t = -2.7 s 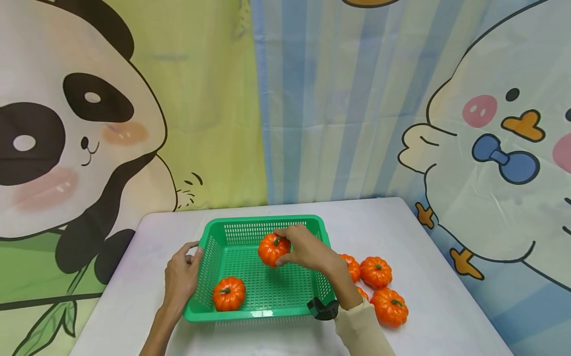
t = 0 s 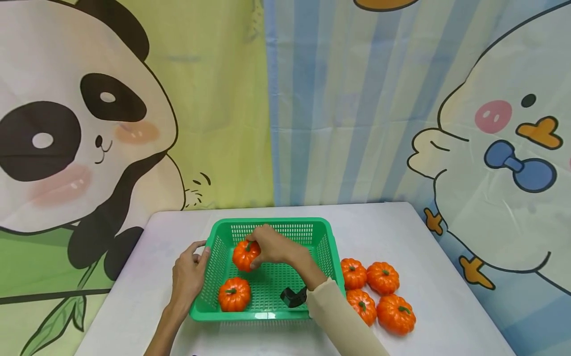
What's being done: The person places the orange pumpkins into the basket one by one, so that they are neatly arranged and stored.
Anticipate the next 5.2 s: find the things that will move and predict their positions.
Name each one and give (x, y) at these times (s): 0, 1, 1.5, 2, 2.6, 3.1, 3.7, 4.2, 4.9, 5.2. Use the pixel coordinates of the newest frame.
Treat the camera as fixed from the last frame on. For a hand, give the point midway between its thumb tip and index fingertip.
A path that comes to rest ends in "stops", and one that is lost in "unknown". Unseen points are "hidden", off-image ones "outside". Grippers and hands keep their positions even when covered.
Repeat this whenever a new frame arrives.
right hand: (245, 261) (239, 265) (238, 267) (237, 264) (239, 258) (249, 251) (262, 244) (278, 244) (321, 240) (331, 242)

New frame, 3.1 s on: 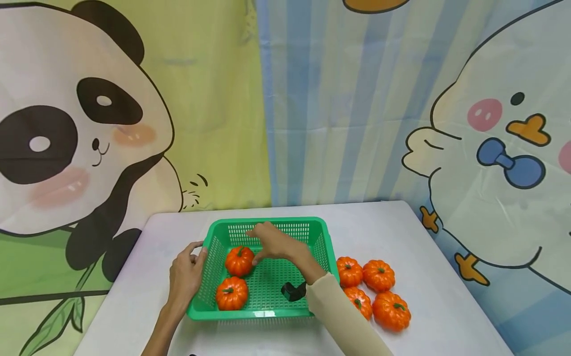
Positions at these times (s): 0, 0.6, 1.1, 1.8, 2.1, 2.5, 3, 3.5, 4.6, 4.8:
right hand: (246, 251) (258, 243) (274, 243) (316, 239) (326, 240) (338, 247) (342, 264) stops

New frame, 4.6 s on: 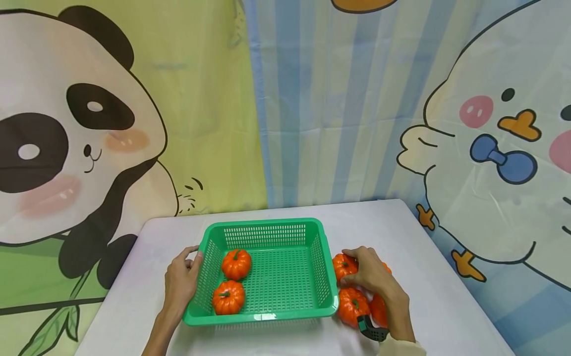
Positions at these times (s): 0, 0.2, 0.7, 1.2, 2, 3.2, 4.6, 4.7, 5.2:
small orange pumpkin: (345, 268) (345, 267) (346, 264) (349, 264) (349, 262) (345, 259) (305, 271) (303, 273) (291, 280)
right hand: (339, 269) (338, 268) (341, 266) (344, 266) (344, 263) (340, 260) (298, 279) (296, 282) (283, 286)

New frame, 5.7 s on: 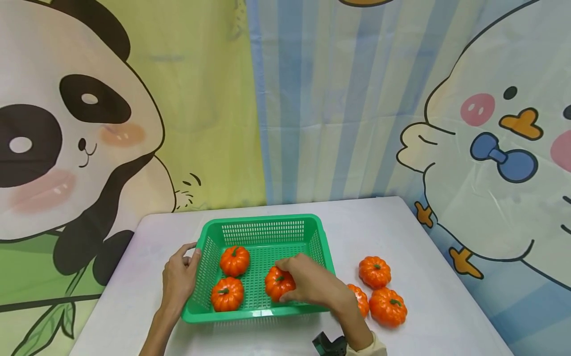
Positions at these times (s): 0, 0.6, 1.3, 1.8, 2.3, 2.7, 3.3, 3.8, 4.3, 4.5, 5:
small orange pumpkin: (281, 283) (268, 289) (262, 292) stops
right hand: (273, 288) (265, 300) (258, 302) (257, 304) (259, 304) (258, 295) (277, 275) (301, 259) (329, 253) (335, 253) (351, 257)

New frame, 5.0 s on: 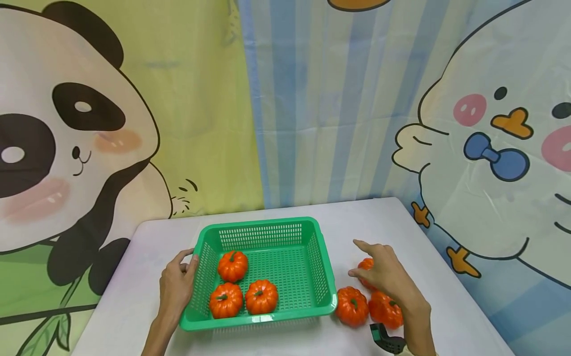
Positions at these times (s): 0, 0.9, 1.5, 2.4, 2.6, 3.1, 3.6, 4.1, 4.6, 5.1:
small orange pumpkin: (370, 273) (370, 273) (373, 272) (368, 264) (365, 263) (363, 261) (361, 260) (358, 258) (356, 257) (349, 255)
right hand: (349, 259) (369, 269) (371, 273) (365, 265) (362, 264) (360, 262) (357, 262) (354, 259) (353, 257) (345, 256)

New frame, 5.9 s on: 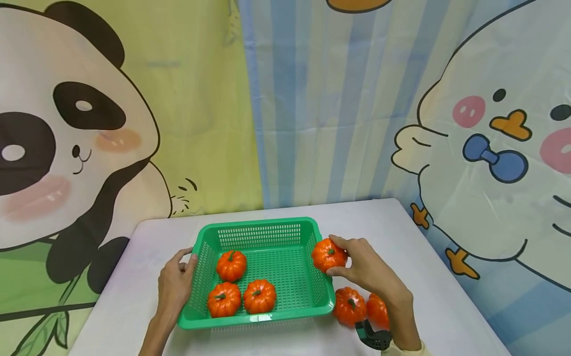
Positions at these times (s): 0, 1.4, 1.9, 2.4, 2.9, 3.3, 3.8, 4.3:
small orange pumpkin: (329, 256) (301, 258) (291, 257) (284, 258) (280, 259) (277, 259) (273, 256) (268, 258)
right hand: (325, 256) (295, 260) (286, 260) (280, 266) (275, 266) (273, 267) (270, 263) (266, 266)

